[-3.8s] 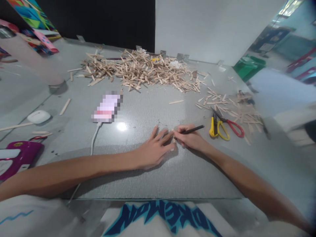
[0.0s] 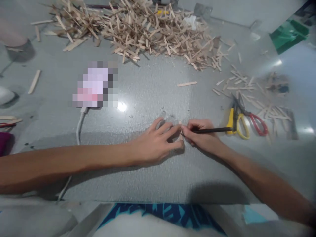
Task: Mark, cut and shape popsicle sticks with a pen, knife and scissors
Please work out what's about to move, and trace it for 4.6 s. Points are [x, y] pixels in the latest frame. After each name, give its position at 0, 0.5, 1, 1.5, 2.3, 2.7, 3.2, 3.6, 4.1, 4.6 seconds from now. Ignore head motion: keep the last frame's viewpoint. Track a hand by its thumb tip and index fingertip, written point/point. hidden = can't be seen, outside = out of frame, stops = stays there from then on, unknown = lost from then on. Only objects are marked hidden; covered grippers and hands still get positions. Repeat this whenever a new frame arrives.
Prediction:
black pen: [207, 131] [209, 131] [211, 131] [209, 131] [209, 130] [209, 130] [213, 132] [214, 133] [214, 136] [214, 136]
wooden popsicle stick: [181, 134] [181, 135] [181, 135] [181, 134] [181, 135] [182, 135] [173, 134] [177, 146] [176, 138] [179, 139]
left hand: [170, 148]/[179, 143] [168, 148]/[180, 144] [168, 149]/[181, 144] [169, 149]/[180, 145] [169, 148]/[180, 145] [168, 147]/[180, 144] [167, 139]/[178, 135] [167, 138]/[168, 141] [168, 151]/[177, 149] [168, 153]/[177, 146]

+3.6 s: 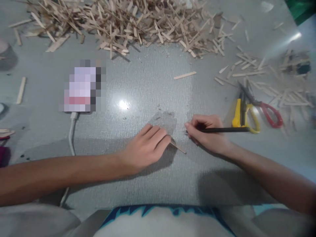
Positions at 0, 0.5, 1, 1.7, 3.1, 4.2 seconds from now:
black pen: [217, 130] [218, 134] [218, 135] [212, 132] stops
wooden popsicle stick: [177, 146] [175, 138] [179, 139] [180, 140] [180, 139] [179, 136]
left hand: [165, 139]/[167, 141] [168, 152]/[176, 150] [168, 154]/[177, 146] [166, 151]/[178, 146] [166, 153]/[179, 151] [166, 151]/[178, 147]
right hand: [182, 124]/[194, 137] [179, 130]/[188, 133] [178, 129]/[190, 138] [175, 129]/[192, 140] [177, 130]/[193, 141] [178, 128]/[193, 139]

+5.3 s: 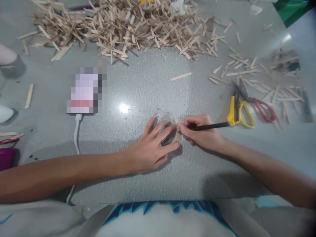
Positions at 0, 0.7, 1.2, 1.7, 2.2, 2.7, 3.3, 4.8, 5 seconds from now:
black pen: [205, 127] [206, 127] [207, 126] [214, 120] [207, 128] [206, 128] stops
left hand: [166, 151]/[177, 147] [166, 152]/[178, 147] [167, 152]/[178, 147] [161, 141]/[171, 138] [166, 151]/[180, 145] [166, 152]/[179, 145] [166, 151]/[180, 145] stops
right hand: [177, 125]/[191, 136] [176, 125]/[190, 136] [178, 124]/[190, 136] [180, 118]/[194, 130] [178, 125]/[190, 135] stops

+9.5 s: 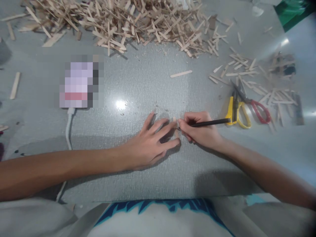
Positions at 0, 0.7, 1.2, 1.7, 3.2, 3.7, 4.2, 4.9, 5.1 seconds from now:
black pen: [205, 123] [204, 125] [204, 124] [204, 125] [201, 92] stops
yellow utility knife: [233, 110] [233, 110] [233, 110] [233, 110] [233, 110] [233, 110] [233, 110] [275, 95] [299, 101]
left hand: [163, 148]/[177, 143] [164, 147]/[177, 143] [164, 148]/[177, 143] [165, 147]/[177, 143] [159, 134]/[169, 121] [157, 134]/[173, 124] [160, 136]/[174, 128] [161, 135]/[175, 127] [162, 137]/[177, 131]

